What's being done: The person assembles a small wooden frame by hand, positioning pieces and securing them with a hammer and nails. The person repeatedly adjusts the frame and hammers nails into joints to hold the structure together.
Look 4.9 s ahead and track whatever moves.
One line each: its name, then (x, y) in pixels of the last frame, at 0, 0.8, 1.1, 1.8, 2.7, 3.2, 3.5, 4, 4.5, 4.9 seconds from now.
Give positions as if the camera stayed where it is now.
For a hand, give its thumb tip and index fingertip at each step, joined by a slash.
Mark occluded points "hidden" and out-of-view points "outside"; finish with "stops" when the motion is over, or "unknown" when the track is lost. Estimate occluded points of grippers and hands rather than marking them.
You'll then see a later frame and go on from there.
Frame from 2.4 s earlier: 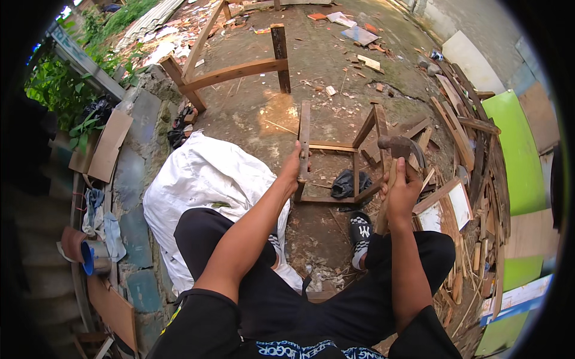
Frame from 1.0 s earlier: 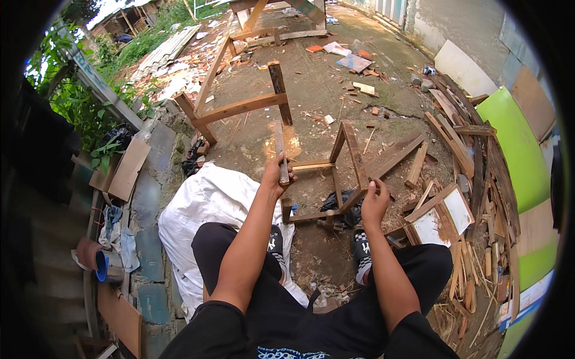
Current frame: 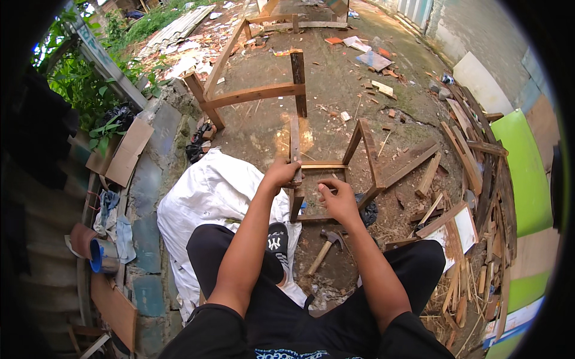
small wooden frame: (336, 176) (336, 176) (336, 176) (336, 176) (336, 176) (333, 173) (349, 172) (360, 176) (362, 175) (358, 171)
short wooden slat with holes: (295, 151) (300, 160) (298, 160) (298, 157) (293, 160) (293, 160) (305, 159) (320, 166) stops
left hand: (301, 161)/(301, 170) (305, 175)/(299, 181) (303, 173)/(300, 179) (302, 169)/(300, 174) (297, 175)/(296, 176) (296, 174)/(296, 173) (308, 170)/(310, 172) (321, 181)/(322, 181) stops
right hand: (319, 186)/(319, 185) (303, 198)/(305, 187) (302, 197)/(304, 188) (300, 199)/(302, 191) (320, 231)/(326, 224) (362, 192)/(367, 188) (379, 193)/(383, 191) (387, 202)/(390, 202) (385, 210)/(391, 208) (320, 250)/(324, 258)

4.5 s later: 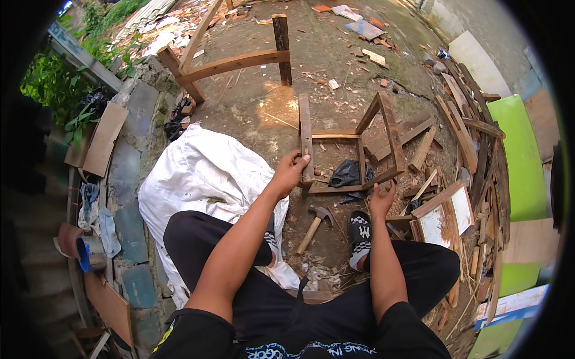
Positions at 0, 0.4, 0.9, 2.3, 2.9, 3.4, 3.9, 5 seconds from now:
claw hammer with wooden handle: (314, 227) (312, 227) (324, 227) (323, 188) (352, 204) (330, 234) (328, 242) hidden
left hand: (306, 155)/(308, 155) (308, 156)/(308, 153) (310, 156)/(309, 154) (313, 157)/(310, 151) (314, 155)/(313, 151) (304, 151)/(306, 157) (274, 133)/(280, 134) (472, 251)/(470, 247)
right hand: (375, 184)/(382, 183) (307, 226)/(312, 234) (319, 224)/(318, 230) (333, 208)/(341, 180) (346, 220)/(357, 203) (325, 237)/(326, 235) (343, 210)/(344, 203) unknown

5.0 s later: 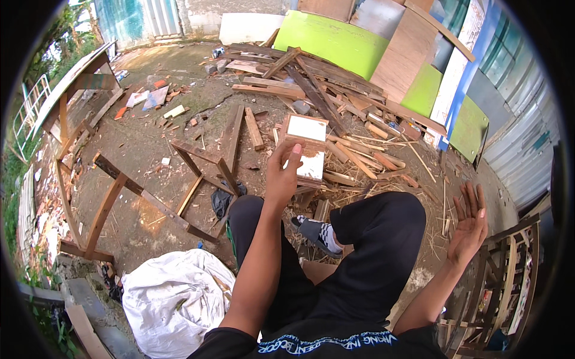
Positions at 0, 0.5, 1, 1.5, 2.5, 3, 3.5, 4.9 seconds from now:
left hand: (297, 145)/(302, 143) (323, 147)/(326, 148) (344, 200)/(340, 193) (352, 231)/(346, 231) (349, 230)/(346, 230) (348, 232)/(346, 231) (348, 231)/(346, 232) (363, 209)/(360, 206)
right hand: (483, 207)/(476, 185) (452, 184)/(449, 169) (402, 200)/(399, 194) (379, 222)/(378, 219) (365, 221)/(365, 219) (354, 226)/(355, 225) (351, 225)/(354, 225) (376, 209)/(374, 204)

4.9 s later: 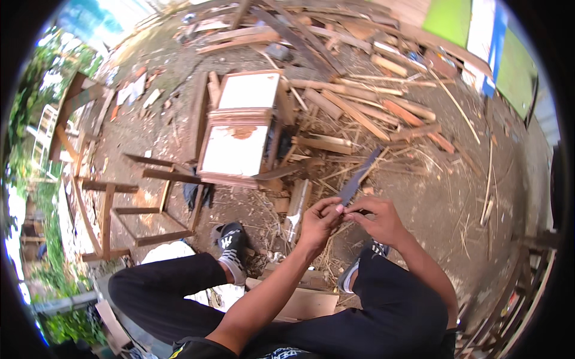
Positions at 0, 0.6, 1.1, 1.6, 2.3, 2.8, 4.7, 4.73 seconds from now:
small metal nail: (344, 213) (142, 270) (87, 298) (95, 265) (137, 233) (136, 235) (141, 237) (141, 237)
left hand: (339, 208)/(339, 200) (151, 267)/(148, 256) (94, 298)/(89, 292) (79, 295)/(79, 288) (127, 237)/(128, 231) (134, 236)/(134, 231) (143, 239)/(139, 238) (143, 239)/(139, 238)
right hand: (352, 217)/(350, 210) (138, 281)/(126, 275) (83, 300)/(78, 300) (94, 263)/(90, 258) (139, 228)/(134, 229) (139, 233)/(134, 233) (175, 223)/(183, 221) (189, 222)/(199, 220)

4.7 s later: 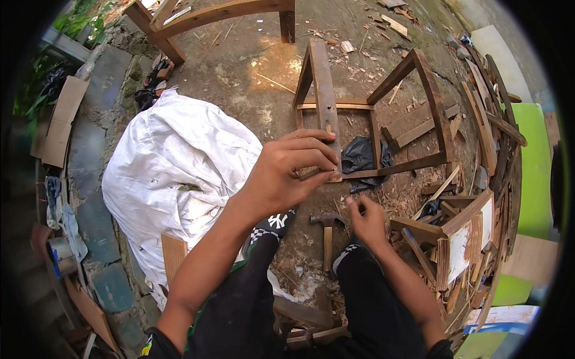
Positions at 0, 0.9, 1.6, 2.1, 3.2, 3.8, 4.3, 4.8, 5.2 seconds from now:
claw hammer with wooden handle: (328, 240) (362, 211) (402, 174) (394, 172) (403, 168) (415, 171) (396, 172) (420, 162) (433, 162)
right hand: (349, 198)/(357, 211) (356, 209)/(358, 199) (389, 185)/(388, 153) (379, 183)/(379, 158) (389, 178)/(389, 146) (387, 182)/(394, 152) (381, 186)/(380, 162) (392, 175)/(404, 136) (416, 174)/(433, 125)

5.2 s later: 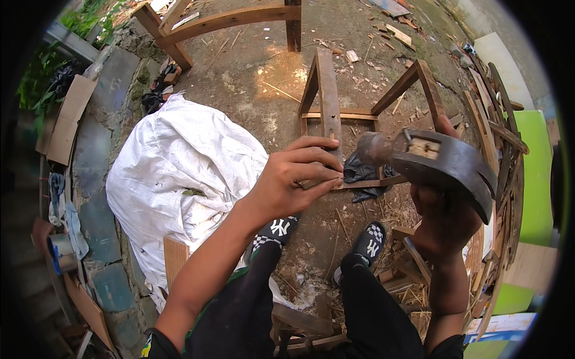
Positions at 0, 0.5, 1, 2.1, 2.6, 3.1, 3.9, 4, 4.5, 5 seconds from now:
claw hammer with wooden handle: (431, 175) (390, 186) (402, 183) (418, 176) (395, 185) (424, 179) (408, 187) (408, 186) (406, 187) (402, 188)
left hand: (333, 183)/(336, 177) (333, 182)/(340, 176) (333, 189)/(337, 177) (337, 195)/(341, 181) (335, 196)/(339, 184) (346, 173)/(341, 132) (347, 151)/(318, 113) (346, 151)/(318, 114) (343, 153)/(315, 114) (342, 153)/(321, 117)
right hand: (416, 187)/(433, 139) (380, 198)/(377, 169) (385, 194)/(393, 168) (397, 188)/(405, 154) (385, 194)/(387, 168) (417, 185)/(424, 157) (413, 187)/(405, 175) (414, 186)/(406, 177) (411, 187)/(401, 179) (406, 189)/(398, 181)

